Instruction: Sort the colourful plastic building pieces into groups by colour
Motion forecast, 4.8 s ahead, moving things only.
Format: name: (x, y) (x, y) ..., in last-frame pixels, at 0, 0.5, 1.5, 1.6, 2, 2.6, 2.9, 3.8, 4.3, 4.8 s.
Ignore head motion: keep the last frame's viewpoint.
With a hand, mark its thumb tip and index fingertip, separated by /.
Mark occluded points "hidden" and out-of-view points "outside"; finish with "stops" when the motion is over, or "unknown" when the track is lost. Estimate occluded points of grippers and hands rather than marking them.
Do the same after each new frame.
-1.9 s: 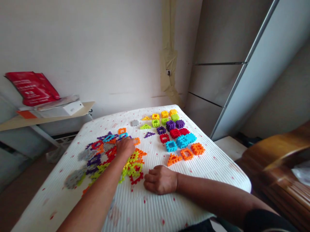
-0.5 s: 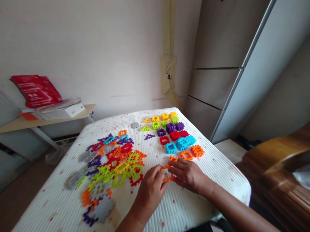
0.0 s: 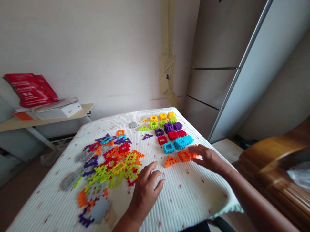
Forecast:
left hand: (160, 177)/(161, 176) (159, 178)/(160, 177) (159, 176)/(160, 176) (159, 176)/(160, 177) (159, 177)/(160, 177) (158, 178)/(159, 178) (152, 176)/(154, 178) (44, 193)/(49, 194) (53, 180)/(55, 181) (48, 184)/(49, 186)
right hand: (194, 158)/(187, 152) (193, 157)/(183, 153) (186, 151)/(184, 152) (186, 150)/(184, 152) (184, 150)/(184, 152) (184, 151)/(182, 152) (178, 156)/(177, 156) (123, 199)/(130, 200) stops

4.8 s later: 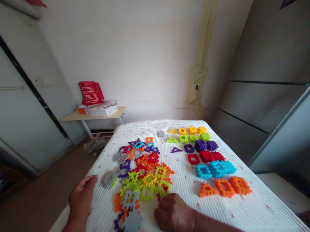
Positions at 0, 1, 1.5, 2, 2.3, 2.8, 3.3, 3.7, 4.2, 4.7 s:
orange triangular building piece: hidden hidden hidden hidden hidden (144, 147) (141, 145) (146, 163) (147, 170) (147, 171)
left hand: (96, 177)/(96, 178) (104, 171)/(104, 173) (137, 153)/(144, 146) unknown

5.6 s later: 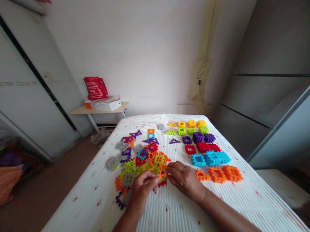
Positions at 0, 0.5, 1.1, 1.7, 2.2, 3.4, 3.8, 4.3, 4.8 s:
orange triangular building piece: (162, 174) (175, 170) (200, 174) (199, 174) (202, 174) stops
red lattice building piece: (153, 148) (153, 148) (153, 148) (153, 148) (154, 148) (165, 159) (166, 169) (168, 169) (205, 140)
left hand: (158, 178)/(156, 181) (157, 178)/(158, 179) (157, 177)/(157, 181) (157, 176)/(157, 181) (152, 146)/(153, 145) (161, 156)/(160, 151) (165, 162)/(162, 154) (165, 161)/(162, 153) (158, 156)/(157, 153)
right hand: (169, 176)/(165, 172) (184, 173)/(180, 170) (208, 178)/(204, 174) (207, 179)/(203, 175) (200, 188)/(195, 186) (174, 165)/(168, 156) (169, 173)/(161, 161) (170, 175)/(164, 163) (207, 145)/(200, 137)

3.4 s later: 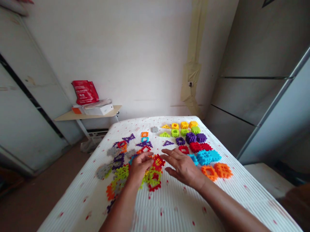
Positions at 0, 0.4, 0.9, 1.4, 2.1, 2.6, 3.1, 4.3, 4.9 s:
red lattice building piece: (158, 162) (160, 172) (161, 172) (196, 140) (196, 143) stops
red square frame piece: (145, 150) (145, 150) (145, 150) (145, 150) (145, 150) (145, 150) (145, 150) (147, 144) (157, 168)
left hand: (154, 160)/(153, 155) (158, 165)/(155, 157) (158, 164)/(155, 156) (151, 159)/(150, 157) (151, 159)/(150, 158) (150, 159)/(150, 158) (150, 158)/(150, 158) (146, 147)/(147, 147) (154, 164)/(152, 161)
right hand: (167, 167)/(161, 158) (162, 176)/(154, 164) (164, 178)/(157, 166) (198, 145)/(192, 138) (198, 149)/(192, 141) (198, 151)/(191, 140) (197, 151)/(190, 140) (166, 171)/(167, 175) (164, 175)/(159, 162)

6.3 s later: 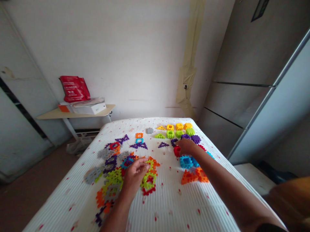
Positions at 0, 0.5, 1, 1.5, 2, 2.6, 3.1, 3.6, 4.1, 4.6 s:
red square frame piece: (114, 146) (114, 146) (114, 146) (114, 146) (114, 146) (114, 146) (114, 146) (114, 146) (114, 145) (118, 141)
light blue square frame piece: (127, 162) (127, 162) (127, 162) (127, 162) (127, 162) (129, 167) (130, 173) (127, 175) stops
left hand: (149, 165)/(147, 161) (148, 165)/(148, 162) (147, 165)/(147, 162) (129, 161)/(131, 158) (121, 167)/(129, 160) (123, 170)/(128, 170) (124, 170)/(129, 170) (110, 158)/(115, 156) (116, 147)/(112, 145) (119, 144)/(112, 141)
right hand: (182, 155)/(177, 147) (182, 155)/(177, 148) (182, 155)/(176, 148) (171, 159)/(168, 154) (148, 199)/(153, 198) (150, 190)/(148, 183) (149, 189)/(145, 178) (149, 189)/(148, 186) (149, 188)/(150, 188) (148, 189)/(151, 187)

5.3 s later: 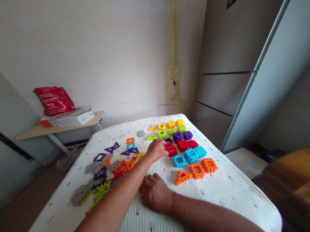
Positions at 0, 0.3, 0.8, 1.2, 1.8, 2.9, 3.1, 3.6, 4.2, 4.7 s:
light blue square frame piece: (118, 187) (118, 187) (118, 187) (118, 187) (118, 187) (118, 187) (122, 191) (116, 196) stops
left hand: (166, 153)/(165, 145) (168, 153)/(167, 146) (169, 154)/(168, 147) (169, 154)/(168, 147) (169, 155)/(168, 146) (107, 187)/(111, 182) (114, 187)/(115, 181) (117, 185)/(116, 180) (115, 185)/(118, 179) (113, 184)/(117, 178)
right hand: (141, 198)/(144, 193) (142, 198)/(144, 193) (154, 207)/(155, 204) (156, 208)/(155, 204) (156, 207)/(155, 204) (156, 204)/(149, 204) stops

